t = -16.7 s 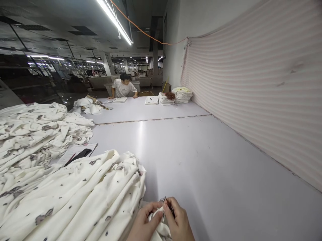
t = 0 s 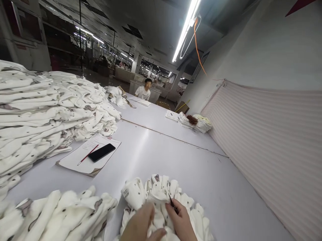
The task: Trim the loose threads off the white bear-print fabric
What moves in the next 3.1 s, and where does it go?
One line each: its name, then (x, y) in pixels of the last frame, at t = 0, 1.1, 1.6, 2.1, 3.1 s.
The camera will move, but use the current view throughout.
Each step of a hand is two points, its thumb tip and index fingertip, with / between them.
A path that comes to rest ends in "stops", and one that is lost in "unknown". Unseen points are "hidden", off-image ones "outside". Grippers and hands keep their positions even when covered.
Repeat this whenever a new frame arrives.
black thread snips: (173, 204) (170, 207) (182, 206) (149, 190) (178, 190)
bundle of white bear-print fabric: (164, 209) (163, 207) (159, 206) (155, 202) (169, 206)
left hand: (160, 226)/(159, 215) (159, 204)/(161, 207) unknown
right hand: (165, 201)/(164, 208) (168, 203)/(165, 203) (177, 203)/(178, 210) (150, 192)/(153, 191) (175, 189)/(176, 193)

